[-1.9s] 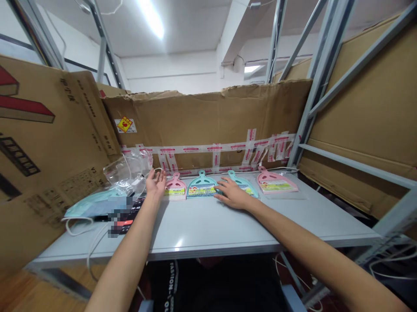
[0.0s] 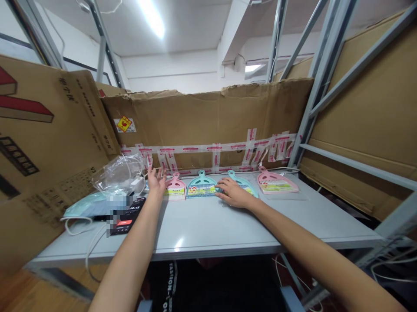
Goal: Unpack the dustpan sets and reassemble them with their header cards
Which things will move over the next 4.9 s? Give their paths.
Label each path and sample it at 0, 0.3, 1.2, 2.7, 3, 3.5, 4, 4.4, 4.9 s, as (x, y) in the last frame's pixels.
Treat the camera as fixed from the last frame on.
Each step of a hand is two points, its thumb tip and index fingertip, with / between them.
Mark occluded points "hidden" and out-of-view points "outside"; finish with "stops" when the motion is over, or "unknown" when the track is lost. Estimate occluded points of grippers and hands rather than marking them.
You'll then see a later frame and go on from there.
teal dustpan set with colorful label: (202, 187) (202, 187) (202, 187) (218, 191) (227, 189) (232, 188) (228, 189) stops
clear plastic bag: (123, 172) (121, 171) (119, 159) (164, 167) (181, 165) (186, 185) (187, 183) (190, 184) (193, 183)
left hand: (158, 168)/(154, 164) (162, 161)/(161, 158) (110, 158)/(107, 156) (165, 163)/(163, 159) (182, 177)/(186, 176) (193, 198)/(190, 173) (191, 195)/(188, 175) (197, 190)/(195, 180) (191, 187)/(191, 182)
right hand: (216, 194)/(213, 189) (217, 194)/(213, 188) (216, 194)/(213, 188) (231, 178)/(227, 178) (234, 174)/(233, 173) (237, 173)/(237, 173) (234, 174)/(234, 174) stops

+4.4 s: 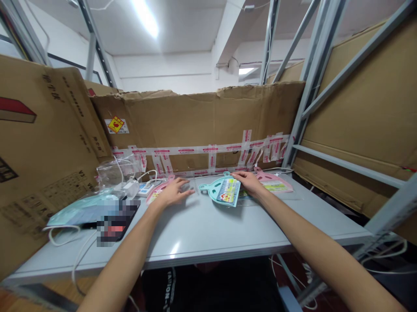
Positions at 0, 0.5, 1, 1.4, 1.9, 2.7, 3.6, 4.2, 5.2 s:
teal dustpan set with colorful label: (224, 191) (224, 191) (224, 190) (221, 188) (220, 188) (219, 192) (212, 180) stops
clear plastic bag: (186, 186) (189, 185) (195, 176) (201, 175) (199, 176) (200, 191) (201, 184) (205, 186) (216, 183)
left hand: (193, 193)/(191, 182) (187, 190)/(187, 184) (195, 188)/(201, 175) (201, 189)/(208, 178) (207, 190)/(214, 179) (202, 184)/(201, 183) (192, 176)/(196, 179) (191, 176)/(199, 179) (189, 174)/(196, 176)

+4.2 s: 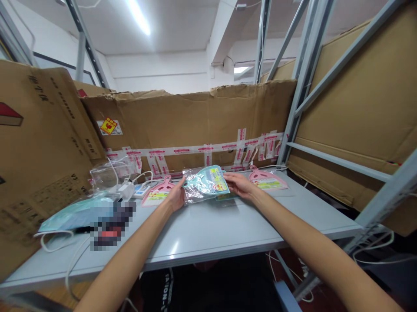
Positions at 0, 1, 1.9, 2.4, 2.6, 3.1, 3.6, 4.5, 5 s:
teal dustpan set with colorful label: (208, 182) (207, 181) (205, 180) (203, 177) (203, 176) (205, 179) (208, 183) (204, 179) (212, 200)
clear plastic bag: (201, 185) (212, 182) (211, 181) (208, 178) (208, 178) (211, 180) (214, 183) (210, 180) (217, 203)
left hand: (187, 176)/(195, 179) (185, 174)/(192, 176) (182, 174)/(188, 176) (178, 173)/(185, 175) (178, 174)/(185, 175) (181, 173)/(187, 175) (184, 174)/(190, 177) (181, 172)/(187, 176) (192, 177)/(196, 186)
right hand: (221, 178)/(220, 176) (225, 173)/(226, 171) (224, 173)/(223, 165) (221, 173)/(220, 178) (221, 173)/(220, 180) (223, 170)/(220, 174) (223, 171)/(219, 177) (221, 176)/(221, 179) (228, 168)/(226, 176)

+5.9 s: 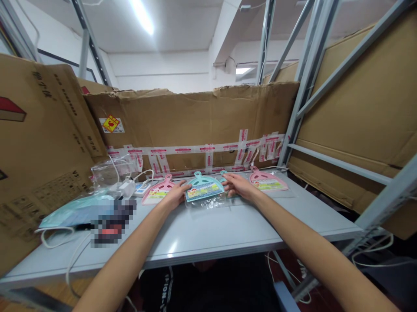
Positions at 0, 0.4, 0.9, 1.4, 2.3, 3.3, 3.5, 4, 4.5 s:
teal dustpan set with colorful label: (228, 185) (229, 186) (231, 188) (231, 188) (243, 187) stops
black smartphone: (114, 224) (114, 224) (114, 224) (114, 224) (114, 224) (121, 218) (119, 220) (125, 231) (124, 232)
left hand: (193, 185)/(188, 179) (188, 183)/(186, 180) (190, 191)/(188, 185) (190, 193)/(189, 193) (196, 188)/(198, 182) (128, 220)/(112, 206) (122, 229)/(108, 212) (128, 238)/(113, 220) unknown
right hand: (222, 176)/(222, 179) (235, 178)/(235, 175) (247, 178)/(248, 181) (244, 185)/(246, 183) (255, 181)/(256, 182) stops

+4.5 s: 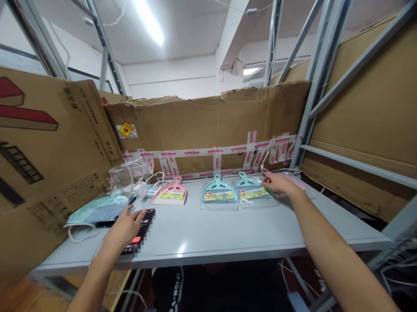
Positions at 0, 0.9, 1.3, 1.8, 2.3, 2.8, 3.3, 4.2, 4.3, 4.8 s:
pink dustpan set with colorful label: (171, 193) (171, 193) (171, 193) (171, 193) (171, 193) (174, 192) (180, 192) (185, 194) stops
clear plastic bag: (127, 177) (127, 177) (127, 177) (127, 177) (127, 177) (127, 177) (127, 177) (128, 174) (127, 174) (147, 143)
right hand: (263, 184)/(265, 185) (262, 184)/(266, 185) (262, 185)/(266, 185) (262, 184)/(265, 185) (260, 186)/(264, 185) (263, 183)/(264, 184) (262, 183)/(264, 184) (262, 184)/(264, 184) (262, 184)/(264, 184) (264, 172)/(265, 174)

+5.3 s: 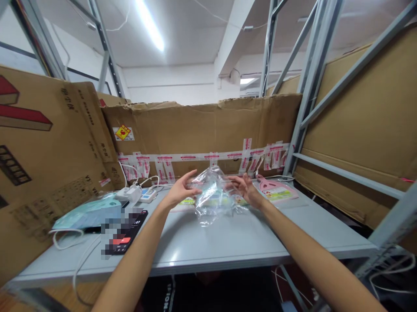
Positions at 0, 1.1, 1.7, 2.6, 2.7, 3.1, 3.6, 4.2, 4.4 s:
pink dustpan set with colorful label: (185, 202) (185, 202) (179, 197) (234, 205) (234, 208) (227, 213) (220, 202) (212, 190) (208, 193)
clear plastic bag: (212, 195) (160, 166) (155, 166) (188, 197) (192, 196) (197, 199) (194, 198) (197, 192) (195, 194)
left hand: (202, 191)/(198, 169) (151, 178)/(148, 175) (149, 178)/(149, 172) (187, 188)/(186, 184) (188, 188)/(187, 185) (199, 195)/(199, 189) (200, 194)/(200, 190) (192, 185)/(192, 185) (186, 181)/(190, 186)
right hand: (239, 175)/(225, 179) (190, 195)/(190, 189) (193, 189)/(194, 191) (230, 191)/(233, 193) (229, 193)/(232, 195) (221, 194)/(224, 196) (223, 177)/(221, 181) (218, 193)/(215, 182) (216, 196)/(212, 183)

